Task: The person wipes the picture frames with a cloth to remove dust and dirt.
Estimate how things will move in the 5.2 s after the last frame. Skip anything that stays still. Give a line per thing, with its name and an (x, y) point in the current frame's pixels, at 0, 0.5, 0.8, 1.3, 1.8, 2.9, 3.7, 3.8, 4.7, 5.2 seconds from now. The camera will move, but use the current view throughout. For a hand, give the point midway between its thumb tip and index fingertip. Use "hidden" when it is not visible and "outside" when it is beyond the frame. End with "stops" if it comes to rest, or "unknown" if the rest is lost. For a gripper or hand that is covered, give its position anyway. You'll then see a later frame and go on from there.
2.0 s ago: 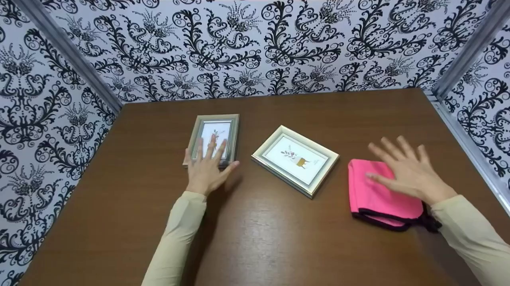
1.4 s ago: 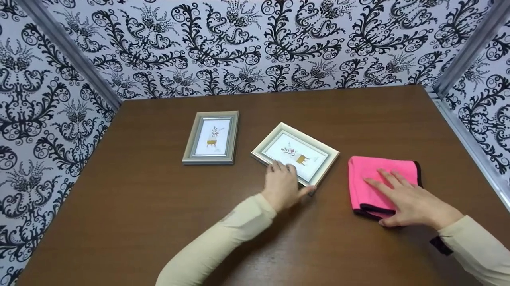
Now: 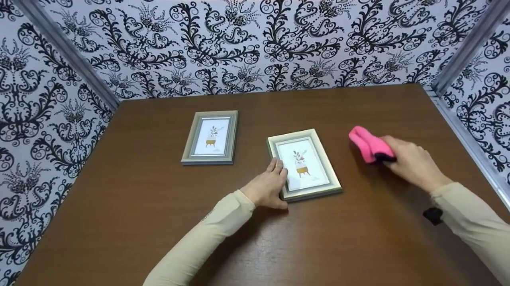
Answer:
pink cloth with black trim: (373, 146) (344, 122) (321, 126) (310, 130) (286, 133) (286, 131) (329, 132) (333, 135) (298, 141) (320, 142)
left hand: (287, 190) (284, 190) (284, 194) (287, 195) (285, 197) stops
right hand: (382, 152) (349, 127) (329, 131) (302, 136) (280, 140) (283, 140) (323, 141) (324, 146) (295, 155) (317, 157)

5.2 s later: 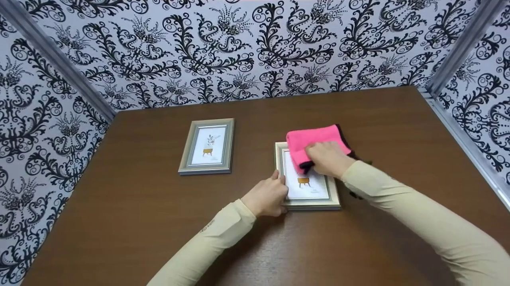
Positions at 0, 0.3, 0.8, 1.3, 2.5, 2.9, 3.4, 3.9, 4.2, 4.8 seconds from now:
pink cloth with black trim: (317, 148) (297, 148) (297, 146) (324, 129) (341, 167) (332, 145) (332, 147) (345, 180) (339, 183) (334, 158)
left hand: (283, 206) (285, 205) (284, 207) (289, 201) stops
right hand: (314, 163) (290, 162) (299, 161) (326, 136) (342, 171) (326, 143) (329, 147) (344, 182) (345, 193) (338, 167)

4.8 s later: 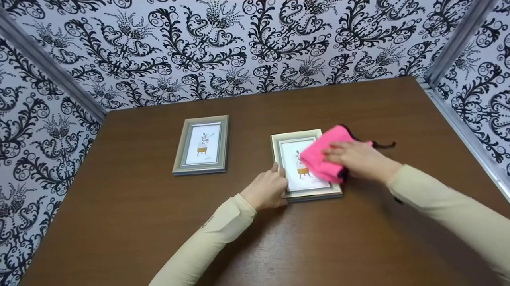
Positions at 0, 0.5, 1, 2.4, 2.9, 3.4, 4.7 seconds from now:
pink cloth with black trim: (331, 154) (326, 137) (337, 175) (328, 146) (340, 175) (327, 157) (291, 141)
right hand: (335, 163) (329, 147) (340, 192) (332, 158) (345, 194) (340, 168) (290, 155)

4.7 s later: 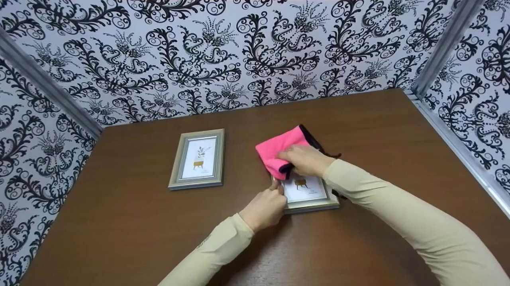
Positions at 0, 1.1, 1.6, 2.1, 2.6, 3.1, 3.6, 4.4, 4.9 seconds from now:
pink cloth with black trim: (287, 153) (303, 151) (287, 155) (315, 156) (299, 158) (294, 164) (293, 155) (303, 161) (297, 168)
right hand: (287, 167) (294, 164) (289, 171) (314, 171) (291, 173) (291, 181) (289, 170) (296, 178) (298, 185)

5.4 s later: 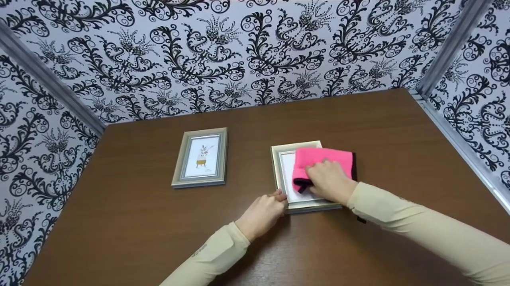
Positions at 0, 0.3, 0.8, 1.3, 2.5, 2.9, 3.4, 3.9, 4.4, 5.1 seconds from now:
pink cloth with black trim: (323, 169) (307, 169) (304, 172) (302, 177) (304, 180) (300, 190) (333, 189) (303, 195) (293, 218) (347, 214)
left hand: (285, 210) (285, 212) (269, 170) (277, 149) stops
right hand: (314, 184) (300, 185) (295, 190) (298, 194) (298, 195) (301, 205) (329, 204) (300, 210) (297, 236) (346, 227)

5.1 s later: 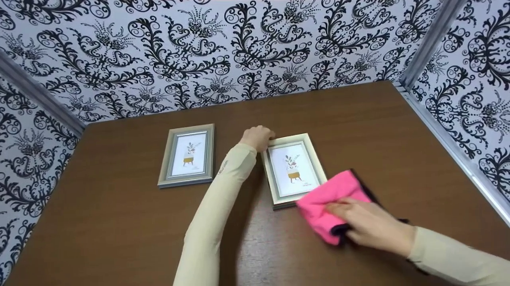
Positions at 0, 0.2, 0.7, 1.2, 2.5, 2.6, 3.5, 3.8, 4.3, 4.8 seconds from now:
pink cloth with black trim: (336, 207) (339, 205) (285, 219) (329, 204) (282, 175) (279, 168) (287, 186) (286, 186) (277, 155) (280, 181)
right hand: (336, 219) (336, 217) (284, 232) (333, 219) (280, 184) (278, 176) (292, 196) (286, 195) (272, 164) (282, 191)

